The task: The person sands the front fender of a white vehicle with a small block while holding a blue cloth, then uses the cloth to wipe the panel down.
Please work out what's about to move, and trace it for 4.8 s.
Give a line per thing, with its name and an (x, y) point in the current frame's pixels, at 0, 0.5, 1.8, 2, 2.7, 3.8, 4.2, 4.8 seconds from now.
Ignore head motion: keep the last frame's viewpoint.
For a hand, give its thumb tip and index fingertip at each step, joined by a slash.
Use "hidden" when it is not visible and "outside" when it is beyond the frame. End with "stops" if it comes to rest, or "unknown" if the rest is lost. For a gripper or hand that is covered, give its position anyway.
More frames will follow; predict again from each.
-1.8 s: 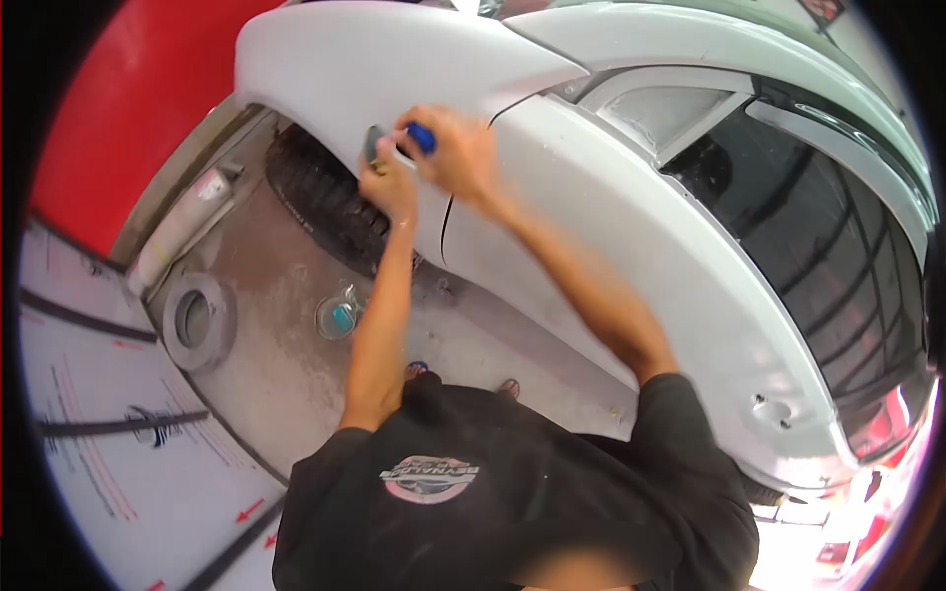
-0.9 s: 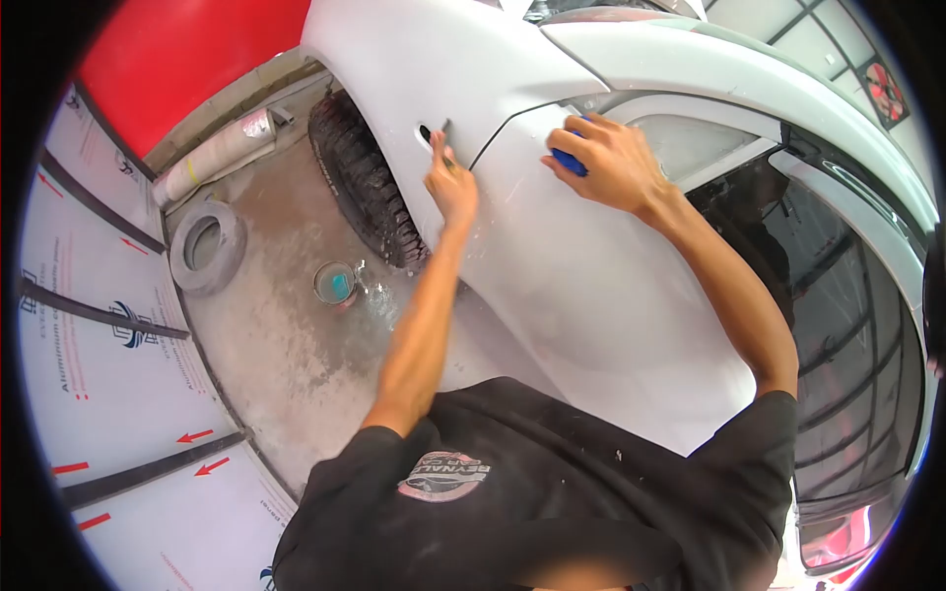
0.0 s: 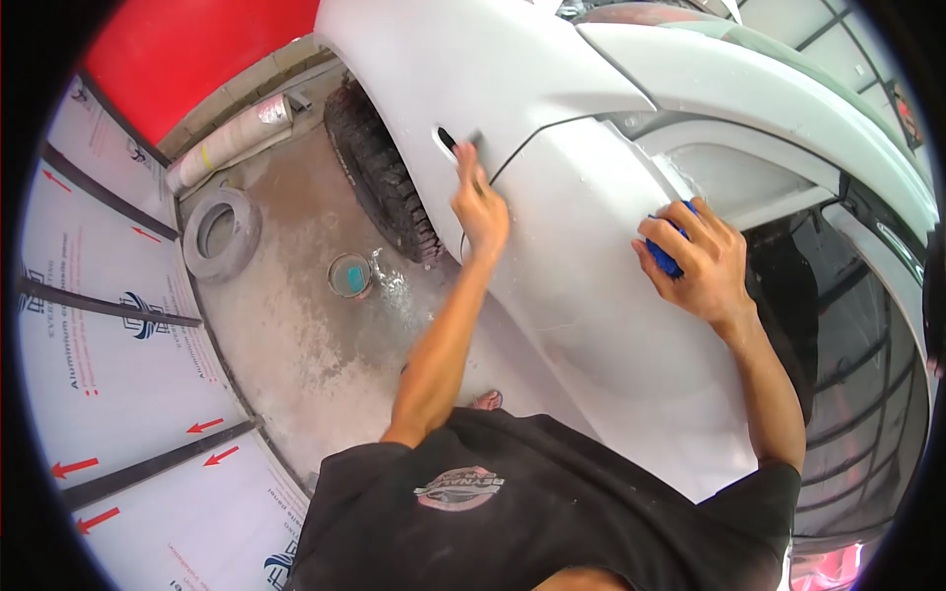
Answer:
dark gray sanding block: (476, 152) (473, 142) (472, 105) (513, 157) hidden (511, 122) (489, 82) (509, 77)
left hand: (482, 178)/(473, 152) (484, 165)/(471, 139) (486, 133)/(469, 106) (526, 170)/(494, 132) unknown

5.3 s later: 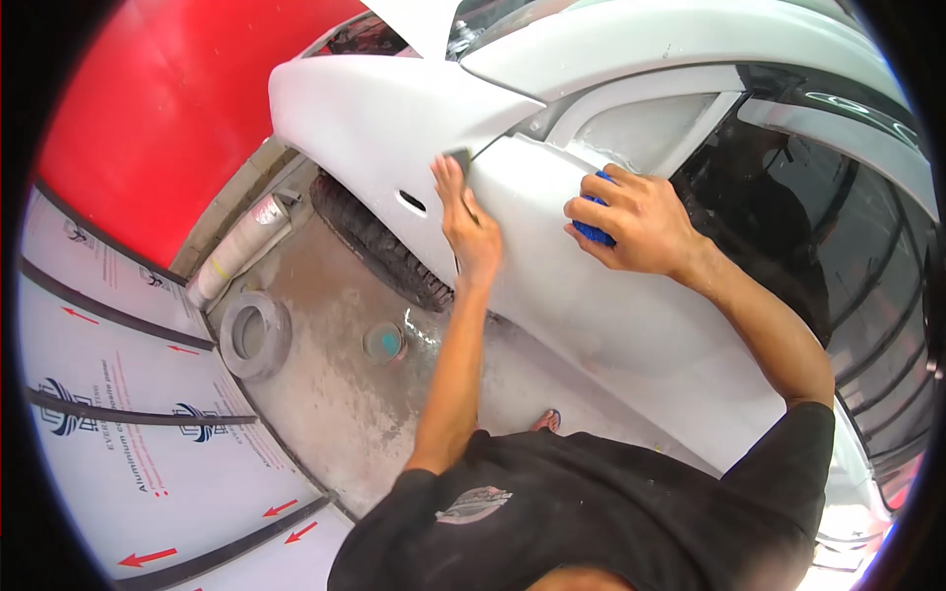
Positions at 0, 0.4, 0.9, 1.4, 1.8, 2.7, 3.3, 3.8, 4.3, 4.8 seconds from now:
dark gray sanding block: (463, 167) (452, 143) (466, 181) (475, 173) (457, 195) (413, 185) (379, 166) (405, 181) (430, 204) (377, 168)
left hand: (468, 193)/(450, 161) (459, 174)/(445, 139) (462, 202)/(455, 168) (471, 193)/(465, 156) (457, 206)/(449, 173) (420, 198)/(404, 183) (387, 176)/(377, 165) (415, 196)/(399, 180) (429, 211)/(414, 190) (378, 177)/(367, 166)

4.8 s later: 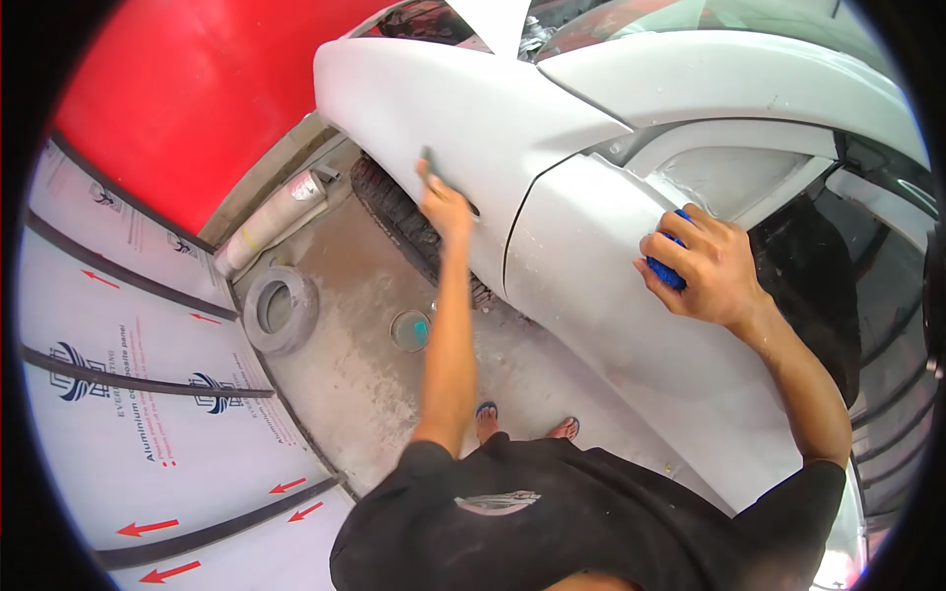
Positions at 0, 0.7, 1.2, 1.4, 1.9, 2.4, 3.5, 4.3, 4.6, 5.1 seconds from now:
dark gray sanding block: (430, 163) (514, 205) (456, 136) (517, 181) (492, 146) (483, 129) (490, 131) (478, 187) (454, 173) (524, 233)
blue cloth: (668, 259) (668, 256) (666, 256) (667, 257) (667, 257) (667, 255) (668, 254) (665, 255) (663, 251) (505, 164)
left hand: (431, 173)/(419, 159) (508, 211)/(490, 181) (464, 148)/(449, 124) (511, 198)/(497, 165) (491, 164)/(476, 133) (494, 158)/(483, 123) (496, 152)/(480, 119) (489, 206)/(472, 180) (468, 195)/(453, 176) (522, 240)/(501, 213)
right hand: (649, 259)/(659, 254) (648, 260)/(660, 254) (650, 262)/(661, 255) (648, 262)/(658, 255) (648, 263)/(661, 256) (649, 260)/(661, 257) (653, 265)/(659, 251) (655, 264)/(654, 250) (659, 257)/(645, 248) (493, 179)/(515, 164)

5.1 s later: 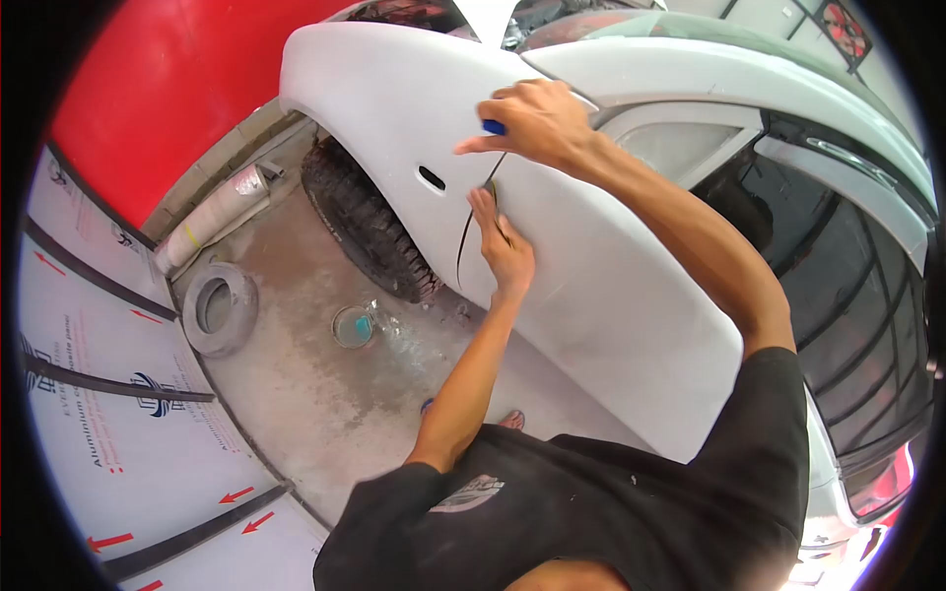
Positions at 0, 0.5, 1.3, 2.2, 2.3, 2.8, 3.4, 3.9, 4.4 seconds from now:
dark gray sanding block: (492, 199) (445, 156) (439, 157) (457, 170) (407, 142) (398, 143) (397, 136) (437, 157) (481, 193)
blue cloth: (494, 126) (454, 129) (648, 214) (638, 203) stops
left hand: (491, 205)/(472, 182) (458, 175)/(441, 154) (451, 175)/(435, 156) (458, 180)/(441, 160) (412, 151)/(398, 141) (402, 155)/(392, 147) (403, 146)/(393, 134) (442, 174)/(430, 157) (478, 198)/(466, 175)
right hand: (482, 137)/(501, 127) (453, 129)/(467, 124) (621, 211)/(646, 218) (612, 202)/(637, 209) stops

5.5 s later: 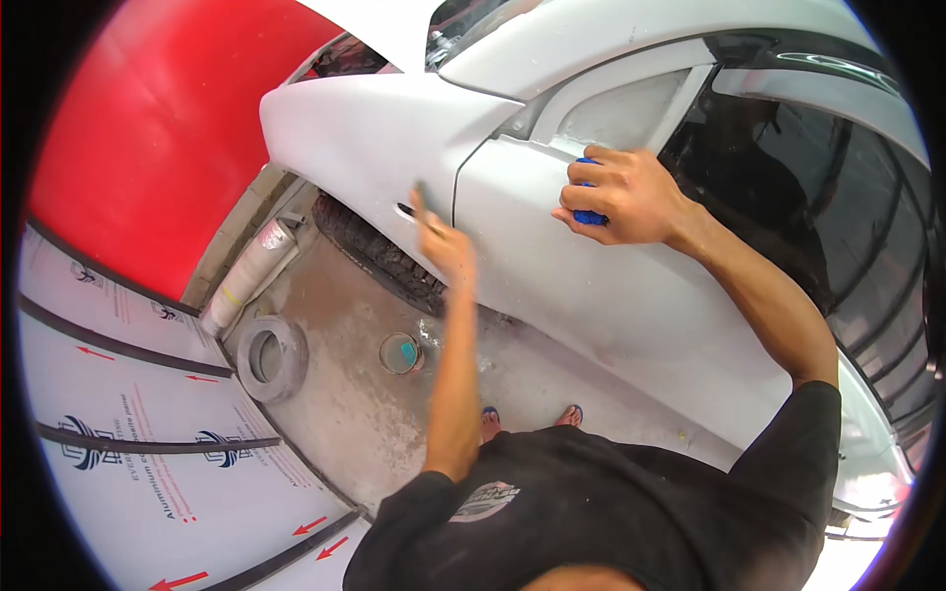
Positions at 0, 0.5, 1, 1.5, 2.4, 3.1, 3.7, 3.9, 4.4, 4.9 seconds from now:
dark gray sanding block: (423, 198) (455, 200) (458, 177) (464, 174) (465, 182) (465, 172) (455, 179) (496, 147) (459, 179) (446, 217)
left hand: (432, 209)/(416, 188) (459, 214)/(446, 184) (449, 199)/(446, 163) (452, 194)/(457, 159) (451, 204)/(462, 173) (453, 192)/(462, 160) (443, 199)/(451, 168) (470, 170)/(486, 136) (446, 195)/(455, 164) (456, 235)/(442, 209)

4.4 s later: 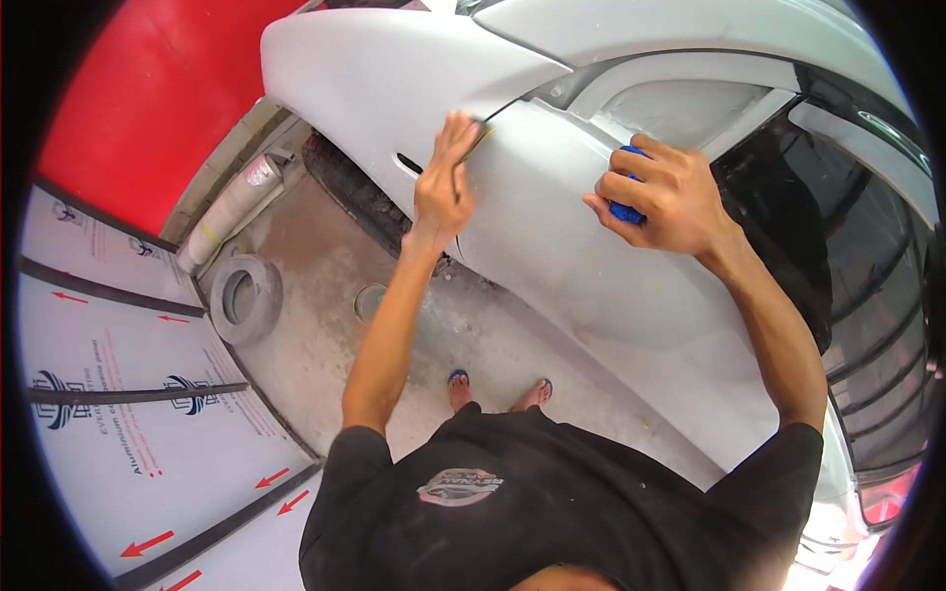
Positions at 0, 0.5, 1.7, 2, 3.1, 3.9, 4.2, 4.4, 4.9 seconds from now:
dark gray sanding block: (477, 139) (453, 177) (426, 168) (409, 154) (361, 132) (391, 147) (395, 148) (377, 147) (376, 153)
left hand: (459, 155)/(477, 122) (461, 198)/(450, 167) (437, 184)/(420, 162) (417, 167)/(403, 150) (367, 139)/(359, 129) (389, 155)/(389, 153) (387, 155)/(394, 159) (377, 155)/(392, 165) (376, 161)/(387, 169)

